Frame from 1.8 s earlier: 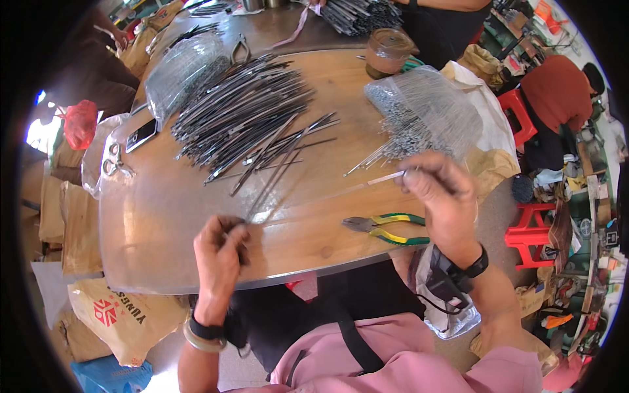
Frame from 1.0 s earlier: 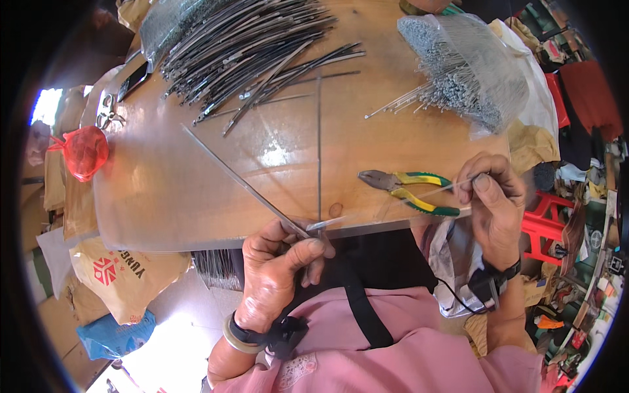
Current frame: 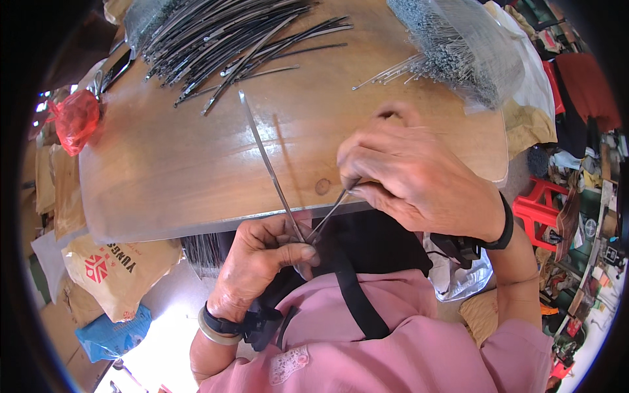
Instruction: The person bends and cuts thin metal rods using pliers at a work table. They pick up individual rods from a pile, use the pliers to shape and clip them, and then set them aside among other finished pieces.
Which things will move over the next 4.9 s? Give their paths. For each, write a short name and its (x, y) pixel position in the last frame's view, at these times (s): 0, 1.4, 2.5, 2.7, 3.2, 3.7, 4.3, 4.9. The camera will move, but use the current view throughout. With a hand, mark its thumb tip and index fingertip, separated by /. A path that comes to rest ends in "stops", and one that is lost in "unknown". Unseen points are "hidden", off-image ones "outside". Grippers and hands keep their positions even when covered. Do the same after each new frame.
yellow and green pliers: hidden (385, 154) (316, 205) (352, 90) (342, 68) (457, 95) (484, 121) (507, 118)
hinged metal rib: (280, 192) (297, 188) (237, 225) (191, 180) (185, 178) stops
hinged metal rib: hidden hidden hidden hidden (243, 62) (243, 62) (234, 76) (234, 174)
thin silver wire: hidden hidden hidden hidden hidden (389, 154) (391, 193) (377, 194)
left hand: (311, 250)/(316, 234) (307, 210)/(312, 202) (227, 219)/(218, 222) (153, 188)/(147, 175) (310, 164)/(301, 129) (348, 182)/(361, 150) (183, 151)/(182, 144) (306, 228)/(305, 216)
right hand: (365, 191)/(362, 183) (409, 181)/(424, 167) (347, 244)/(340, 203) (398, 108)/(384, 86) (390, 85)/(383, 64) (412, 152)/(414, 136) (477, 153)/(469, 144) (465, 171)/(466, 153)

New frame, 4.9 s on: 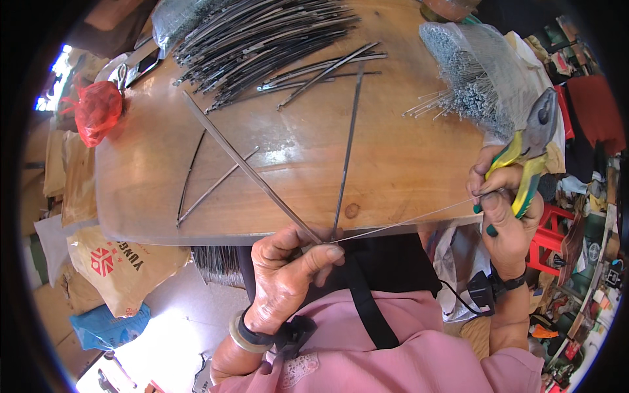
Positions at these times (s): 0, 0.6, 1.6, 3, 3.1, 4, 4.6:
yellow and green pliers: (523, 157) (442, 175) (378, 237) (417, 88) (429, 101) (517, 168) (480, 175)
hinged metal rib: (270, 192) (330, 188) (365, 199) (229, 188) (218, 186) stops
hinged metal rib: (327, 74) (327, 74) (327, 74) (327, 74) (327, 74) (332, 85) (287, 160)
thin silver wire: (405, 221) (380, 233) (323, 290) hidden hidden hidden hidden
left hand: (336, 248)/(335, 236) (347, 255)/(348, 250) (361, 260)/(369, 248) (190, 201)/(189, 190) (175, 202)/(162, 180) (287, 110)/(285, 107) (320, 243)/(324, 199)
right hand: (483, 206)/(485, 188) (419, 224)/(420, 210) (417, 252)/(407, 234) (456, 111)/(448, 94) (459, 119)/(453, 103) (476, 189)/(479, 184) (481, 211)/(470, 208)

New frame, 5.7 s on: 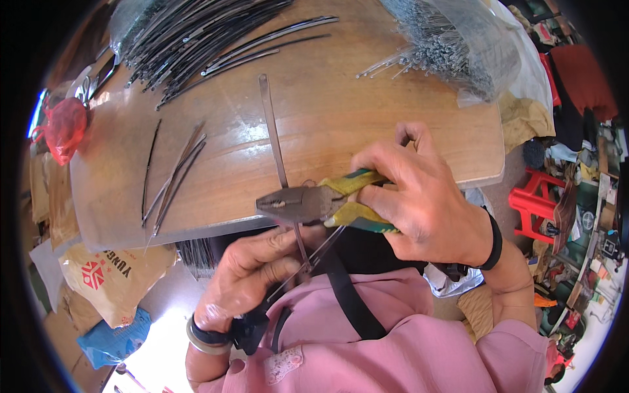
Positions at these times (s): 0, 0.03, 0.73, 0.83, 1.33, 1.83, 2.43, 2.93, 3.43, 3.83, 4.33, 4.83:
yellow and green pliers: (332, 203) (328, 207) (389, 216) (382, 222) (315, 200) (319, 124) (568, 114) (527, 129) (455, 126) (466, 133) (511, 130) (490, 150)
hinged metal rib: (282, 177) (284, 177) (341, 263) (351, 273) (246, 237) (207, 162) (186, 167) stops
hinged metal rib: hidden hidden hidden hidden hidden hidden hidden hidden (231, 92) (126, 104) (236, 184) (257, 182)
thin silver wire: hidden hidden hidden hidden hidden hidden (496, 97) (470, 129) (442, 227) (390, 238) (377, 212) (368, 207)
left hand: (301, 267)/(315, 229) (302, 263)/(316, 229) (309, 228)/(317, 219) (313, 232)/(319, 222) (227, 226)/(230, 223) (184, 197)/(180, 173) (207, 85)/(204, 78) (198, 65)/(200, 54) (173, 118)/(177, 99) (124, 111)/(126, 99) (291, 244)/(293, 220) (309, 247)/(311, 234)
right hand: (377, 214)/(369, 199) (379, 219)/(370, 202) (395, 249)/(392, 221) (392, 258)/(386, 229) (359, 229)/(355, 196) (383, 133)/(386, 116) (519, 121)/(532, 120) (526, 153)/(518, 145) (471, 168)/(462, 169) (465, 179)/(455, 169) (475, 181)/(472, 163) (435, 189)/(444, 172)

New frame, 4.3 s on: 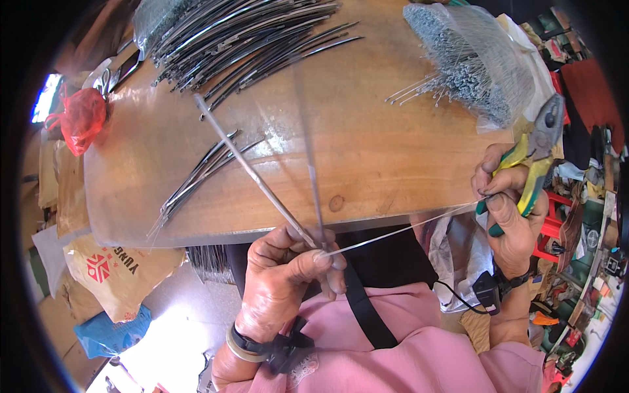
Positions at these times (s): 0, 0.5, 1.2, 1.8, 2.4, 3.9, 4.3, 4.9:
yellow and green pliers: (527, 159) (507, 177) (370, 217) (430, 216) (393, 244) (464, 168) (506, 105) (457, 107)
hinged metal rib: (270, 195) (287, 193) (291, 214) (345, 215) (378, 270) hidden hidden hidden
bunch of wired metal ribs: hidden hidden hidden hidden hidden (176, 164) (162, 150) (172, 123)
thin silver wire: (403, 229) (395, 224) (342, 270) hidden hidden hidden hidden hidden
left hand: (322, 256)/(323, 233) (335, 259)/(337, 246) (331, 268)/(342, 238) (348, 243)/(352, 240) (348, 243)/(339, 240) (162, 199)/(153, 185) (171, 157)/(165, 133) (183, 129)/(184, 124)
right hand: (492, 205)/(490, 188) (457, 210)/(465, 195) (414, 238)/(409, 218) (418, 244)/(427, 228) (405, 275)/(409, 250) (429, 211)/(436, 205) (470, 139)/(475, 131) (471, 129)/(481, 115)

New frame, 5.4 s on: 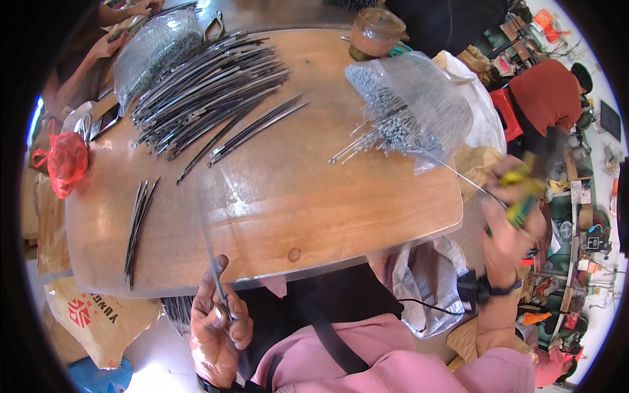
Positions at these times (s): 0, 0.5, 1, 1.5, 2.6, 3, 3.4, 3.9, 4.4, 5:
yellow and green pliers: (527, 182) (453, 191) (464, 192) (418, 211) (320, 278) (385, 252) (353, 283) (312, 262) (314, 130) (462, 168)
hinged metal rib: (214, 265) (240, 251) (245, 251) (259, 242) (303, 248) (285, 262) (346, 311) (237, 311) (199, 219) (183, 227)
thin silver wire: (462, 177) (364, 255) (356, 262) (327, 272) (305, 327) hidden hidden hidden hidden hidden
left hand: (226, 306)/(226, 259) (298, 293)/(295, 285) (299, 292)/(299, 285) (298, 294)/(298, 294) (312, 301)/(314, 290) (296, 281)/(308, 283) (309, 290)/(308, 286) (221, 289)/(218, 289) (186, 246)/(181, 217) (214, 157)/(212, 154)
right hand: (475, 197)/(486, 192) (435, 234)/(425, 226) (441, 236)/(436, 227) (380, 248)/(387, 232) (364, 284)/(354, 270) (365, 274)/(372, 262) (364, 312)/(360, 286) (344, 284)/(341, 255) (364, 144)/(361, 131) (429, 185)/(433, 177)

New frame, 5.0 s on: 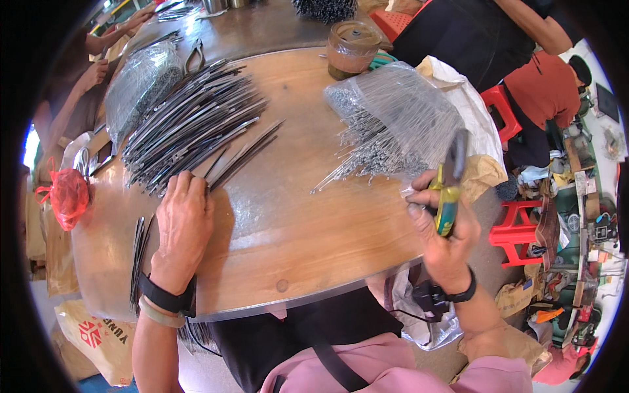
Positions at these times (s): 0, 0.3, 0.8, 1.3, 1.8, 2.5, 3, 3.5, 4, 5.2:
yellow and green pliers: (448, 189) (490, 203) (394, 225) (432, 229) (336, 269) (301, 321) (350, 306) (295, 322) (347, 152) (410, 110)
hinged metal rib: (224, 162) (202, 210) (220, 287) (239, 276) (276, 272) (288, 291) (328, 352) (261, 349) (184, 274) (170, 285)
hinged metal rib: hidden (201, 183) (201, 183) (201, 183) (201, 183) (201, 183) (201, 183) (201, 183) (201, 183) (234, 247)
thin silver wire: (405, 199) (393, 223) (379, 281) (329, 298) (313, 305) (291, 361) hidden hidden hidden hidden
left hand: (200, 194)/(198, 191) (192, 256)/(196, 254) (234, 335)/(234, 277) (288, 319)/(286, 316) (300, 330)/(301, 327) (307, 322)/(312, 326) (294, 318)/(291, 314) (254, 326)/(244, 324) (163, 293)/(156, 276) (209, 281)/(210, 274)
right hand: (412, 210)/(416, 201) (463, 224)/(460, 216) (415, 254)/(408, 251) (391, 271)/(396, 255) (358, 282)/(352, 268) (340, 317)/(328, 309) (357, 326)/(349, 305) (328, 340)/(322, 317) (380, 162)/(367, 148) (450, 137)/(458, 113)

